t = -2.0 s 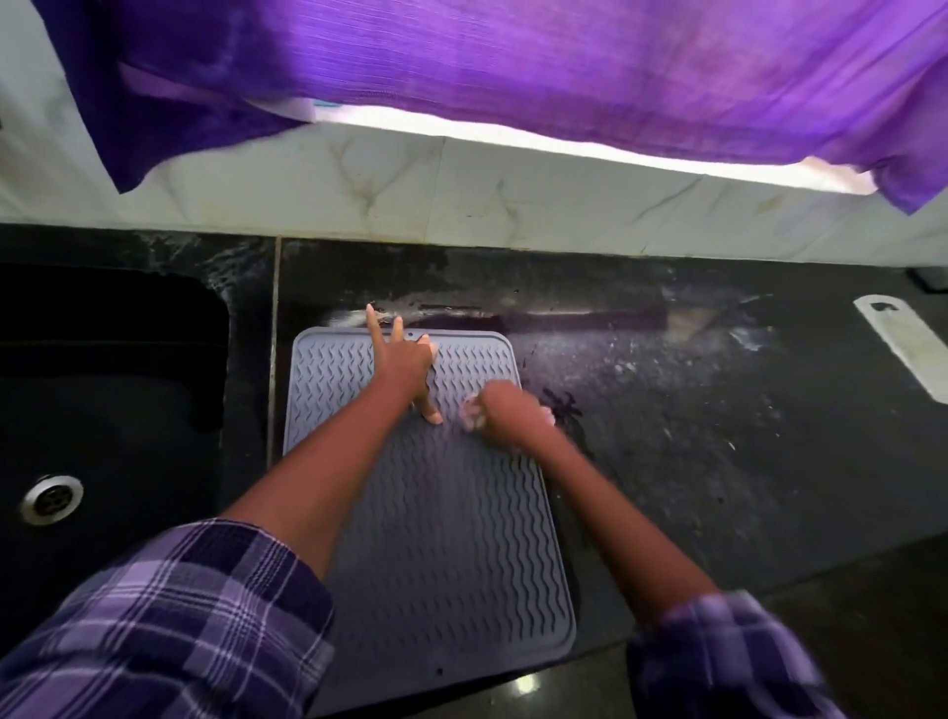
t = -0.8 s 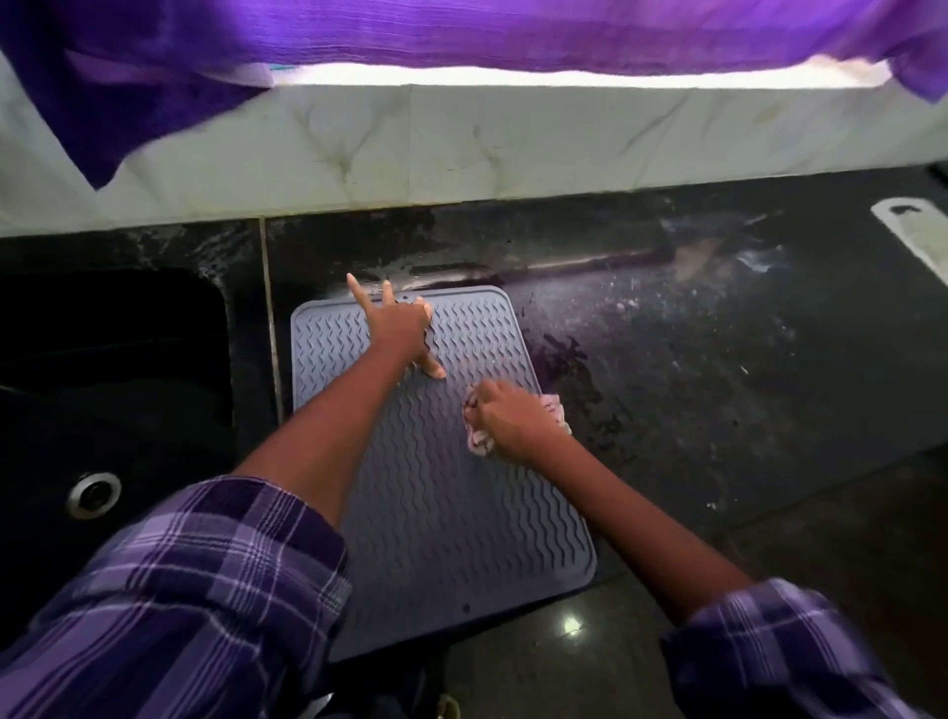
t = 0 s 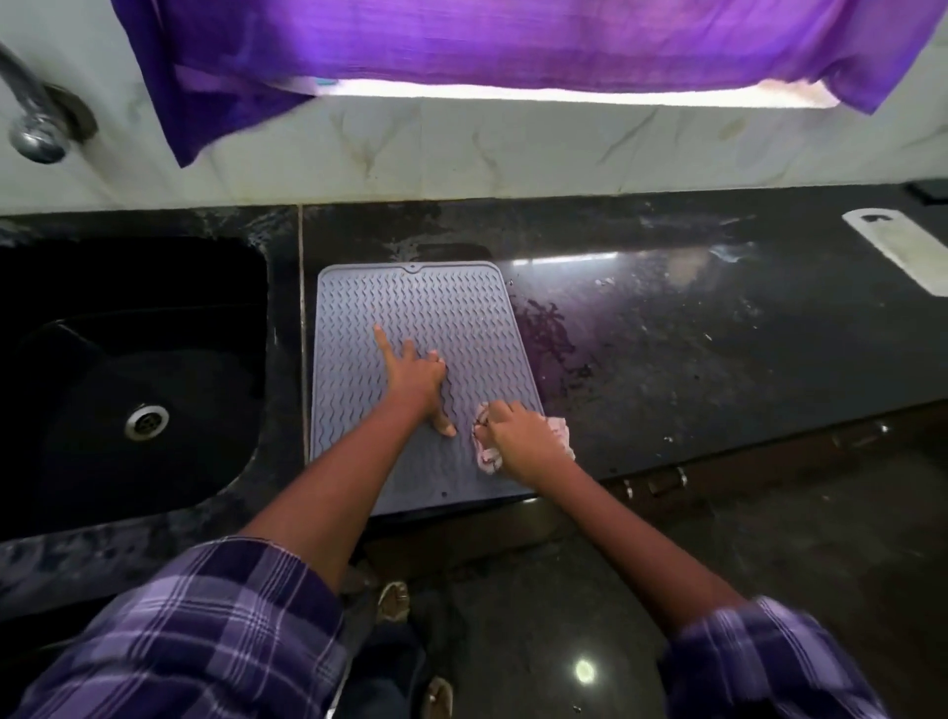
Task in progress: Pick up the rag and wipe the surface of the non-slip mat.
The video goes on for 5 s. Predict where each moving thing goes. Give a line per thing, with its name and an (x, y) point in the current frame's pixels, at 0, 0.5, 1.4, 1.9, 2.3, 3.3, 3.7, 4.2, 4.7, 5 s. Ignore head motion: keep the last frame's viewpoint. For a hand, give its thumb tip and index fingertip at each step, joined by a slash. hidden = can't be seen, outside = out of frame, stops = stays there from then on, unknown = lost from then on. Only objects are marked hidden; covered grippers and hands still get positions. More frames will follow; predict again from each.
pink checked rag: (521, 440) (539, 441) (505, 320) (494, 279) (507, 305) (522, 371) (526, 380) (553, 461) (520, 474) (537, 409)
left hand: (456, 432)/(438, 361) (463, 395)/(432, 366) (456, 331)/(442, 279) (455, 331)/(440, 279) (455, 332)/(440, 280) (454, 330)/(441, 274) (467, 386)/(463, 342) (472, 432)/(463, 364) (445, 432)/(451, 365) (454, 368)/(444, 339)
right hand: (487, 436)/(488, 422) (520, 420)/(525, 426) (478, 315)/(474, 308) (472, 276)/(468, 275) (481, 295)/(491, 289) (491, 378)/(481, 367) (505, 381)/(506, 375) (530, 465)/(524, 454) (496, 481)/(482, 467) (531, 384)/(526, 391)

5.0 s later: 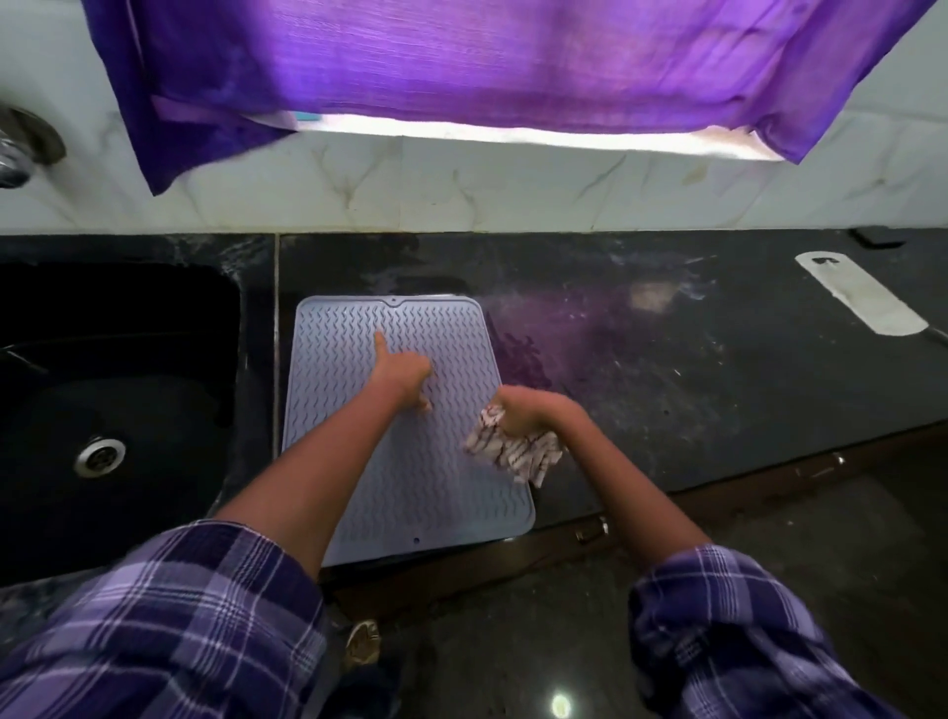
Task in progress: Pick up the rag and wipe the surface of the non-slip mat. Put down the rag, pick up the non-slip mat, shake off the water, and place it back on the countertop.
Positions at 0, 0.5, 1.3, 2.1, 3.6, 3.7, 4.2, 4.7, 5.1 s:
pink checked rag: (514, 448) (490, 307) (533, 436) (510, 413) (396, 499) (356, 464) (388, 495) (618, 395) (609, 401)
left hand: (431, 404)/(421, 373) (451, 354)/(440, 321) (454, 357)/(430, 324) (442, 362)/(420, 326) (320, 446)/(332, 426) (317, 426)/(323, 401) (316, 399)/(324, 392) (337, 436)/(316, 430) (349, 537)/(317, 504)
right hand: (509, 422)/(504, 428) (467, 309)/(460, 310) (516, 433)/(526, 432) (477, 410)/(469, 401) (364, 508)/(366, 491) (317, 479)/(321, 468) (390, 490)/(373, 493) (574, 434)/(584, 389) (485, 538)/(473, 522)

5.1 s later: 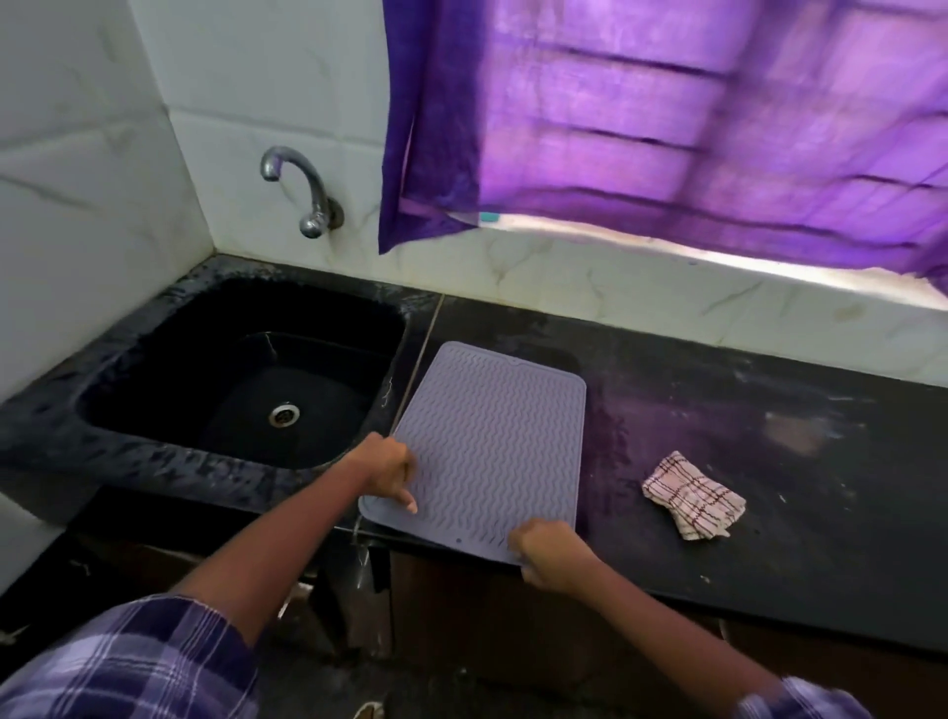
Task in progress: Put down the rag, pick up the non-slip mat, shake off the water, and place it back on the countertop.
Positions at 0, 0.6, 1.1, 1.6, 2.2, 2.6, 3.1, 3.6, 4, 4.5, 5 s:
grey ribbed non-slip mat: (486, 442) (497, 364) (525, 241) (503, 232) (486, 363) (486, 384) (483, 404) (481, 422) (479, 426) stops
left hand: (418, 508)/(405, 479) (395, 344)/(399, 333) (450, 132)/(456, 124) (429, 181)/(432, 174) (397, 403)/(406, 399) (389, 425)/(397, 425) (380, 454)/(390, 455) (370, 477)/(381, 476) (375, 485)/(387, 484) (375, 489)/(387, 484) (370, 494)/(386, 485)
right hand: (523, 561)/(518, 546) (575, 316)/(561, 320) (616, 126)/(608, 126) (583, 170)/(577, 175) (554, 399)/(558, 400) (564, 441)/(560, 439) (562, 477)/(556, 472) (552, 509)/(549, 501) (558, 520)/(553, 512) (553, 530)/(549, 516) (542, 528)/(544, 521)

